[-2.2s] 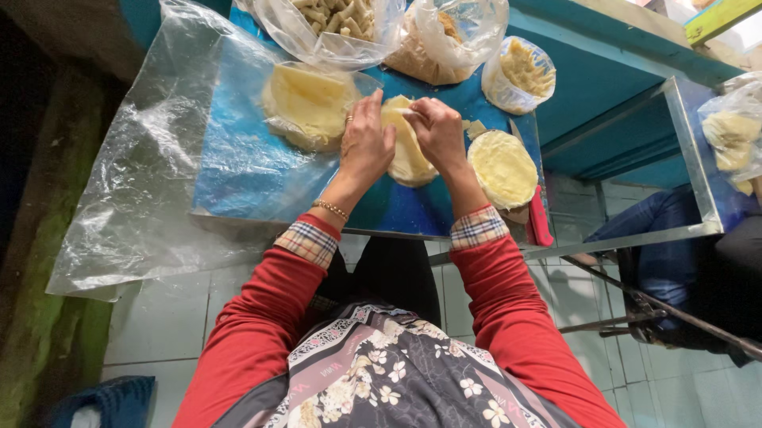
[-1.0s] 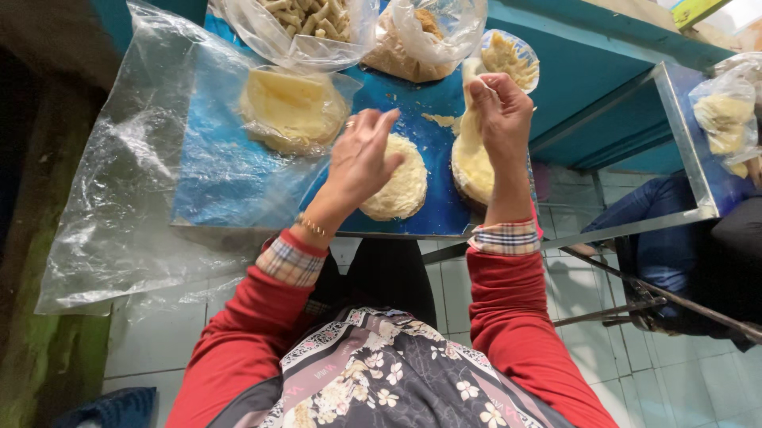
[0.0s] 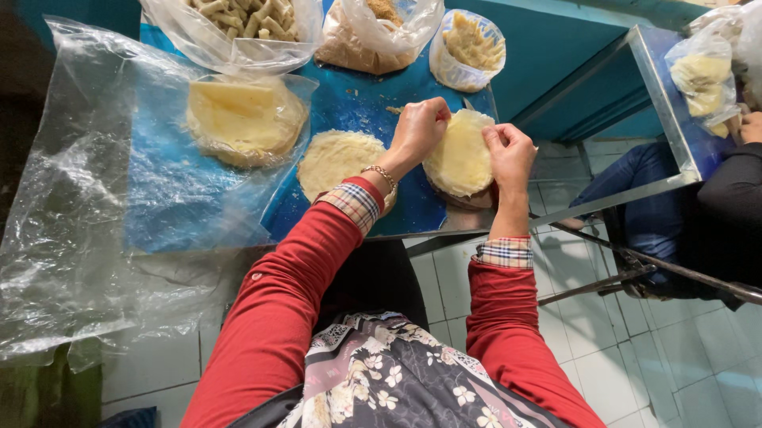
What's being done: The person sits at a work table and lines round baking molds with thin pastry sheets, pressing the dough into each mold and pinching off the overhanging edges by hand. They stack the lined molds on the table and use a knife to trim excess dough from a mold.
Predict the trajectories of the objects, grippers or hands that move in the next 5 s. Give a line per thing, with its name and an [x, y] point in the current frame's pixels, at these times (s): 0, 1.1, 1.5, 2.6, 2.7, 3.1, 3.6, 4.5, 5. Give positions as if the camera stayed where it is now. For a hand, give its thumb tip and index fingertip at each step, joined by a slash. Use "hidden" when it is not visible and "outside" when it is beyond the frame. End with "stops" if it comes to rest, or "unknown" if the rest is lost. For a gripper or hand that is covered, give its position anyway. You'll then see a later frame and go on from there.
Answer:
thin round pastry sheet: [339, 164] [339, 164] [339, 164] [329, 183] [330, 183] [333, 177] [335, 180] stops
left hand: [444, 117]/[448, 113] [373, 161]/[378, 155] [324, 208]/[326, 203] [342, 214]/[340, 210] [344, 210]/[342, 207] [348, 193]/[344, 194] [341, 179]/[341, 176] [343, 176]/[333, 180] [344, 176]/[334, 181]
right hand: [486, 128]/[491, 133] [418, 180]/[422, 171] [371, 209]/[368, 203] [369, 196]/[373, 191] [371, 197]/[374, 192] [362, 203]/[366, 185] [353, 190]/[354, 171] [356, 166]/[351, 167] [358, 162]/[359, 162]

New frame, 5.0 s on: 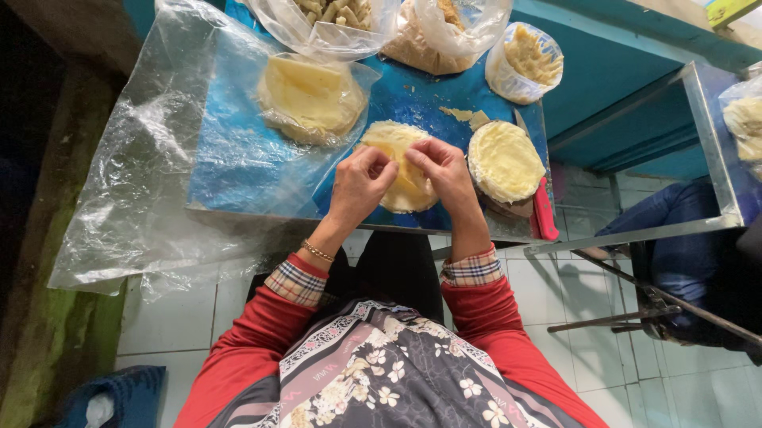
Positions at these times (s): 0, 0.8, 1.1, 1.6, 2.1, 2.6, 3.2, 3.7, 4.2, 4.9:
thin round pastry sheet: [401, 166] [400, 166] [402, 165] [403, 162] [407, 164] [407, 162] [460, 146] [505, 149] [502, 145] [413, 111]
thin round pastry sheet: hidden hidden hidden hidden hidden hidden [406, 165] [413, 172] [428, 182] [430, 179]
left hand: [397, 163]/[387, 167] [395, 156]/[380, 158] [390, 150]/[383, 153] [383, 152]/[377, 156] [388, 144]/[384, 143] [383, 145]/[380, 135] [377, 148]/[376, 135] [416, 141]/[418, 133] [452, 132]/[459, 128] [449, 141]/[454, 135]
right hand: [410, 153]/[410, 153] [406, 145]/[403, 144] [414, 145]/[410, 146] [413, 126]/[416, 126] [425, 135]/[423, 138] [419, 130]/[425, 130] [486, 120]/[493, 122] [532, 116]/[535, 124] [529, 106]/[531, 111] [454, 161]/[457, 144]

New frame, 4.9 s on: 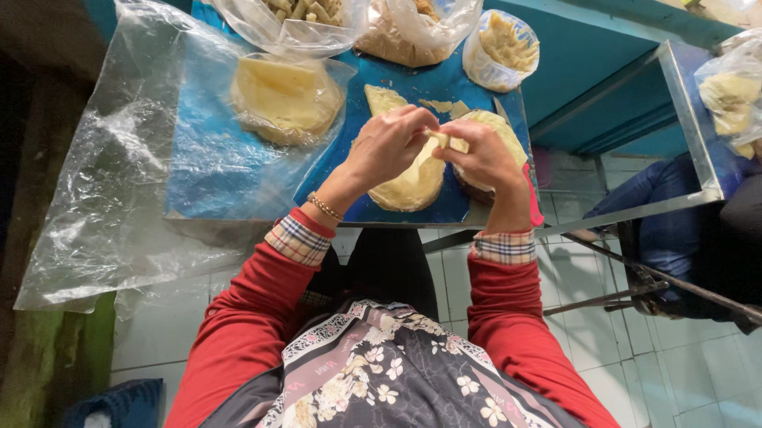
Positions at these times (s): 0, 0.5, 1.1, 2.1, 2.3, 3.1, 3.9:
thin round pastry sheet: [385, 102] [385, 102] [385, 102] [385, 102] [385, 102] [394, 108] [378, 157]
thin round pastry sheet: [412, 172] [443, 127] [502, 126] [494, 143] [493, 144] [483, 147] [483, 147]
left hand: [428, 134]/[432, 127] [460, 72]/[466, 64] [492, 91]/[502, 72] [469, 118]/[476, 106] [463, 118]/[469, 109] [402, 151]/[401, 126] [376, 154]/[371, 148]
right hand: [435, 154]/[437, 136] [467, 96]/[475, 80] [510, 136]/[520, 119] [510, 118]/[512, 126] [510, 117]/[513, 119] [476, 173]/[483, 165] [393, 165]/[392, 155]

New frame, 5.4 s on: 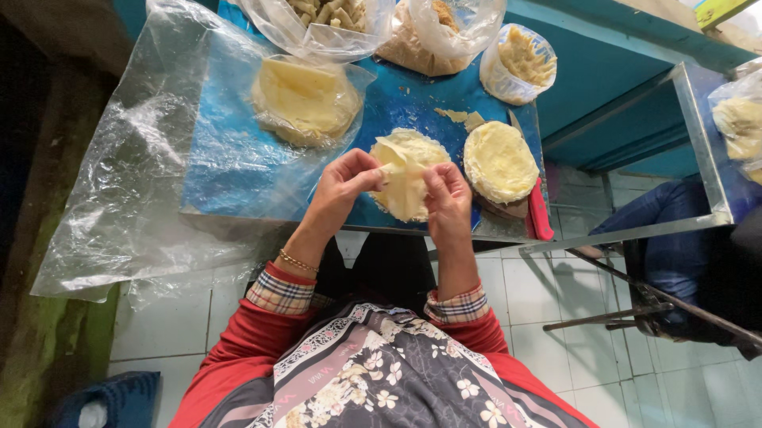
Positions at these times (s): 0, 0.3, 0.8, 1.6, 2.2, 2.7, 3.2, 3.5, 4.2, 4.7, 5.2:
thin round pastry sheet: [402, 183] [398, 191] [408, 191] [508, 138] [503, 150] [499, 160] [503, 159] [503, 159] [503, 159] hidden hidden
thin round pastry sheet: [396, 182] [395, 188] [403, 187] [344, 153] [352, 150] [362, 153] [385, 149] [442, 160] [447, 206] [537, 153] [508, 159]
left hand: [380, 172]/[380, 172] [396, 167]/[393, 163] [401, 167]/[396, 167] [337, 143]/[337, 155] [348, 139]/[345, 148] [359, 142]/[354, 152] [385, 145]/[376, 155] [437, 150]/[434, 140] [431, 188]/[440, 180] [504, 152]/[510, 129] [489, 143]/[491, 122]
right hand: [428, 173]/[431, 174] [421, 176]/[418, 169] [426, 163]/[424, 162] [526, 116]/[520, 122] [535, 131]/[536, 130] [529, 149]/[534, 148] [531, 148]/[552, 133] [419, 200]/[450, 158] [483, 183]/[460, 175] [560, 141]/[548, 135] [527, 151]/[534, 151]

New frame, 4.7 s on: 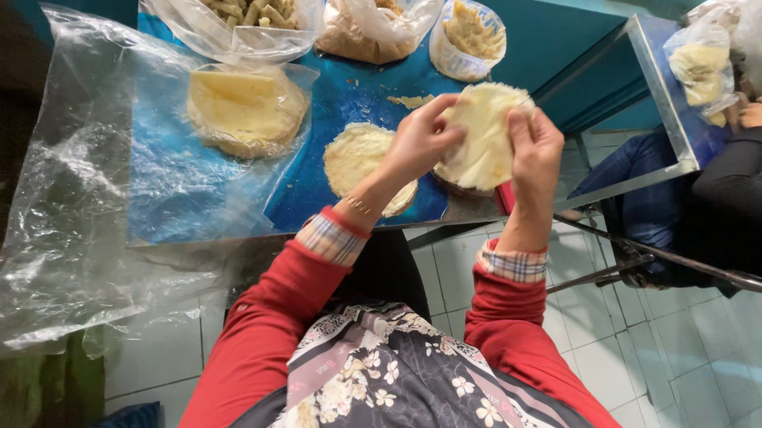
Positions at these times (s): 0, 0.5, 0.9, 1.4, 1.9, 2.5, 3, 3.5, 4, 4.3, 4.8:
thin round pastry sheet: [483, 136] [462, 143] [463, 146] [448, 152] stops
thin round pastry sheet: [361, 162] [361, 162] [361, 162] [361, 162] [361, 162] [331, 162] [338, 159] [331, 159] [335, 142] [379, 106] [428, 103]
left hand: [458, 135]/[462, 111] [445, 127]/[445, 105] [442, 141]/[443, 115] [373, 168]/[374, 162] [344, 192]/[344, 187] [348, 199]/[346, 187] [348, 169]/[344, 153] [343, 178]/[325, 134] [337, 175]/[337, 162] [340, 171]/[338, 170] [384, 158]/[366, 124]
right hand: [511, 118]/[499, 112] [486, 129]/[493, 128] [485, 134]/[498, 125] [438, 165]/[439, 154] [372, 200]/[376, 194] [364, 175]/[370, 172] [357, 163]/[361, 157] [343, 157]/[352, 150] [361, 103]/[372, 103] [419, 44]/[429, 47] [438, 39]/[453, 44]

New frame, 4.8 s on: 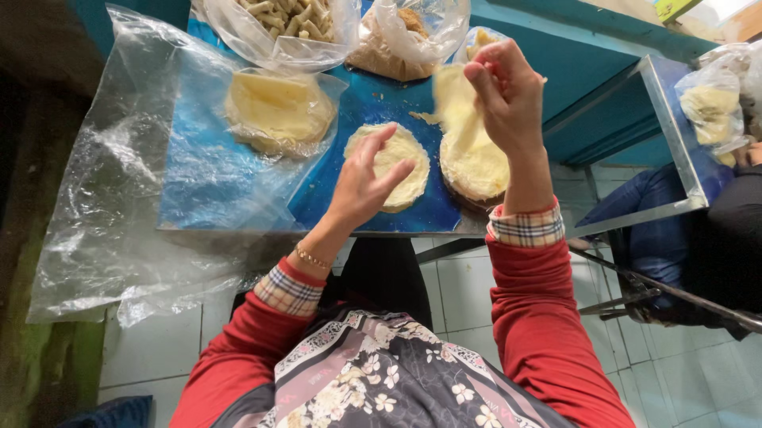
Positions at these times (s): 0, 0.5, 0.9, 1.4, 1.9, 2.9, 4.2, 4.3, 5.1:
thin round pastry sheet: [462, 113] [498, 168] [522, 161] [487, 157] [485, 155] [482, 161] [459, 168] stops
folded yellow pastry sheet: [276, 106] [276, 106] [276, 106] [276, 106] [276, 106] [276, 106] [270, 112] [264, 111] [460, 135]
left hand: [408, 165]/[393, 133] [477, 145]/[477, 151] [490, 138]/[485, 139] [460, 131]/[456, 130] [455, 132]/[451, 127] [452, 148]/[470, 138] [227, 63]/[227, 43] [224, 47]/[225, 27] [408, 143]/[414, 134]
right hand: [468, 61]/[481, 66] [509, 167]/[511, 156] [535, 134]/[536, 136] [497, 131]/[500, 132] [497, 134]/[502, 133] [494, 145]/[495, 145] [299, 138]/[294, 116] [296, 128]/[294, 122] [513, 108]/[502, 104]

